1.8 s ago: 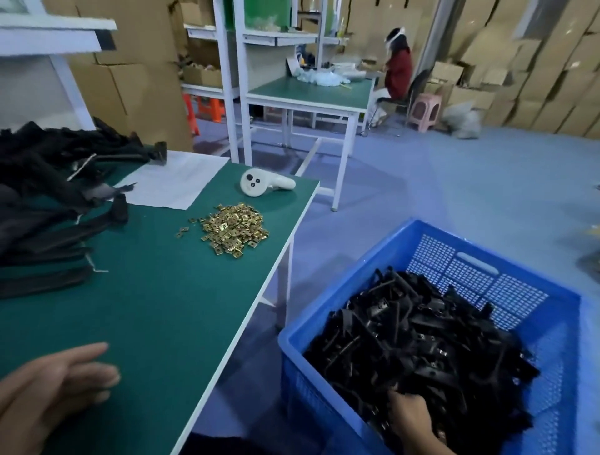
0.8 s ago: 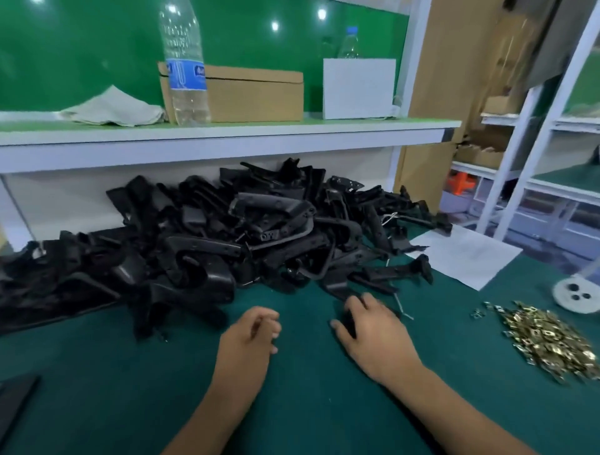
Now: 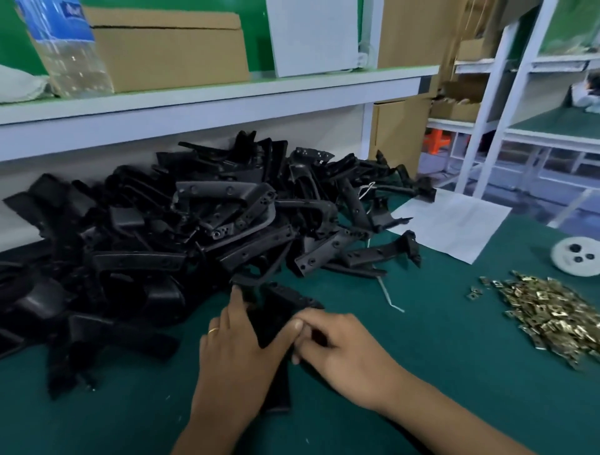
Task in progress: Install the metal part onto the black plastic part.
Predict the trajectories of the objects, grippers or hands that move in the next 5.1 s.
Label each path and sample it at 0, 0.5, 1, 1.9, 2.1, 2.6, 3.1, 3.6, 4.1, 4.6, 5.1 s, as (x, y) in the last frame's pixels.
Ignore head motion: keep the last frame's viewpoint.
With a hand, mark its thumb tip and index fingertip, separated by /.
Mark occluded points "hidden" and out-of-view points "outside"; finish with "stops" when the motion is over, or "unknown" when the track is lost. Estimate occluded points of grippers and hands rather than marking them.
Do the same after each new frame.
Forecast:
black plastic bracket: (279, 324) (291, 314) (338, 335) (273, 308) (276, 302) (281, 293) (285, 293) (279, 311) (298, 312) (281, 292) (257, 289)
brass metal clip: hidden hidden hidden (310, 269) (296, 271) (299, 265) (301, 273) (293, 269) (289, 278) (286, 274) (276, 269)
left hand: (297, 316)/(235, 283) (306, 336)/(287, 316) (355, 342)/(353, 317) (271, 321)/(271, 263) (259, 303)/(267, 250) (271, 299)/(280, 246) (272, 302)/(280, 243) (265, 320)/(270, 248) (278, 308)/(282, 246) (267, 307)/(277, 247) (282, 292)/(270, 247)
right hand: (302, 336)/(294, 350) (495, 303)/(513, 299) (476, 297)/(474, 292) (312, 275)/(307, 267) (295, 279)/(287, 268) (305, 266)/(297, 260) (302, 261)/(301, 272) (301, 267)/(293, 268) (294, 274)/(294, 283) (302, 264)/(296, 287) (467, 291)/(463, 286)

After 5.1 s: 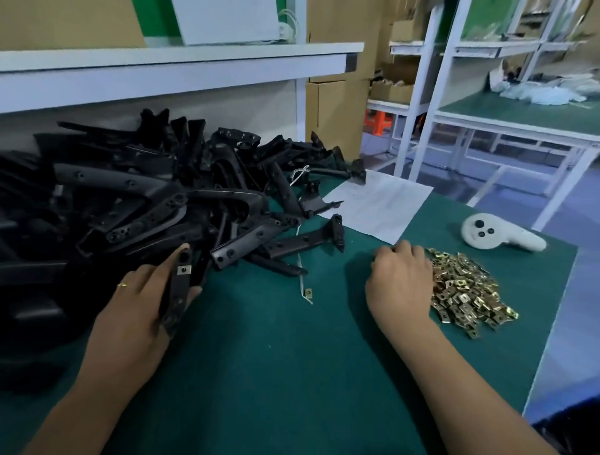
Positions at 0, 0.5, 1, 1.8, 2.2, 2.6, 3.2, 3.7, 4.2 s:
black plastic bracket: (178, 289) (184, 285) (195, 287) (195, 291) (185, 290) (191, 287) (184, 288) (184, 293) (185, 293)
brass metal clip: (185, 269) (189, 266) (195, 269) (196, 273) (189, 268) (197, 265) (188, 269) (191, 272) (192, 274)
brass metal clip: hidden hidden (200, 294) (194, 306) (185, 304) (184, 302) (179, 302) (176, 310) (176, 311)
left hand: (193, 295)/(175, 245) (195, 287)/(175, 241) (172, 297)/(171, 242) (172, 303)/(175, 247) (179, 303)/(177, 246) (183, 307)/(189, 258) (187, 303)/(163, 240) (179, 305)/(170, 244) (179, 308)/(166, 243)
right hand: (387, 273)/(383, 269) (299, 278)/(294, 277) (196, 293)/(200, 282) (200, 311)/(203, 289) (193, 312)/(194, 280) (193, 303)/(192, 280) (189, 308)/(196, 282) (185, 314)/(186, 286) (181, 314)/(189, 291)

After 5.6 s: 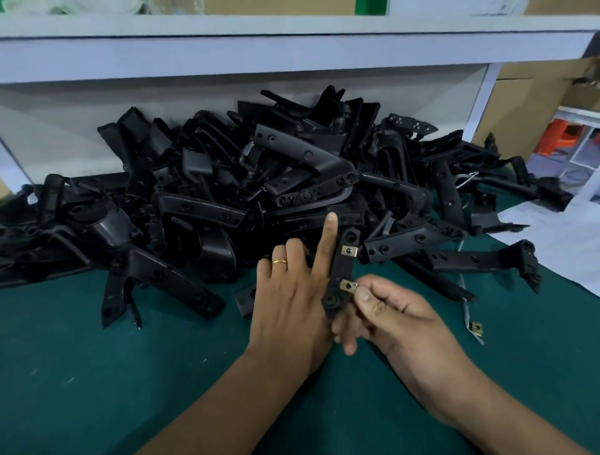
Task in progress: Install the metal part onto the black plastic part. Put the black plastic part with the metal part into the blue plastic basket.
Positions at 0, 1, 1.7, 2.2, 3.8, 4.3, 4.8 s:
black plastic bracket: (342, 272) (369, 251) (393, 255) (392, 255) hidden hidden hidden
brass metal clip: (349, 250) (366, 234) (388, 238) (388, 239) hidden hidden hidden
brass metal clip: (348, 286) (379, 265) (401, 269) (398, 271) hidden hidden hidden
left hand: (343, 309)/(324, 214) (343, 261)/(327, 206) (360, 270)/(346, 217) (362, 269)/(347, 215) unknown
right hand: (358, 286)/(346, 314) (382, 268)/(370, 289) (378, 269)/(411, 304) (378, 270)/(411, 304) unknown

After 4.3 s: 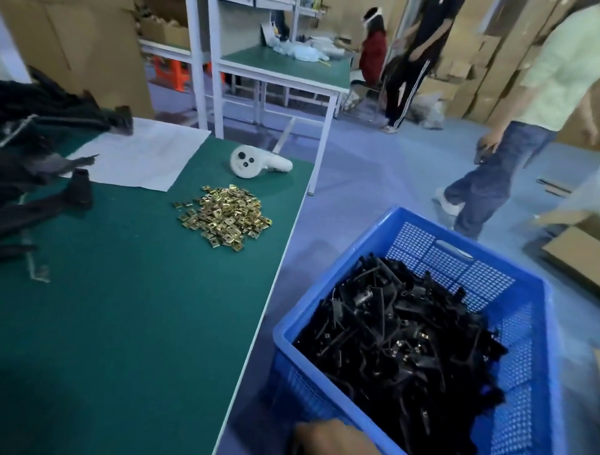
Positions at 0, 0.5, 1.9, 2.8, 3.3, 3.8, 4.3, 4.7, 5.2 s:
black plastic bracket: (42, 208) (42, 208) outside outside outside outside outside outside outside
brass metal clip: (43, 272) (43, 272) hidden outside outside outside outside outside outside

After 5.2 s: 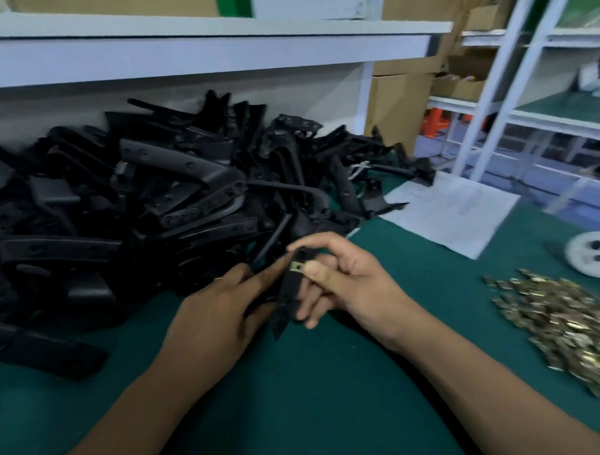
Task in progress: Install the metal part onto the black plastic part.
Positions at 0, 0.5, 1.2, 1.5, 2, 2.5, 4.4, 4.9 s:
black plastic bracket: (291, 289) (304, 302) (265, 259) (264, 259) (257, 254) (266, 262) hidden hidden
brass metal clip: (297, 266) (310, 286) (263, 238) (261, 238) (254, 234) (266, 242) hidden hidden
brass metal clip: hidden hidden (291, 239) (274, 259) (270, 265) (266, 280) hidden hidden
left hand: (271, 302)/(287, 251) (290, 324)/(307, 262) (256, 275)/(240, 211) (245, 269)/(231, 215) (243, 268)/(230, 217) (252, 276)/(248, 219) unknown
right hand: (305, 266)/(293, 255) (506, 271)/(498, 276) (298, 242)/(293, 234) (278, 264)/(277, 255) (275, 271)/(277, 264) (276, 283)/(276, 269) unknown

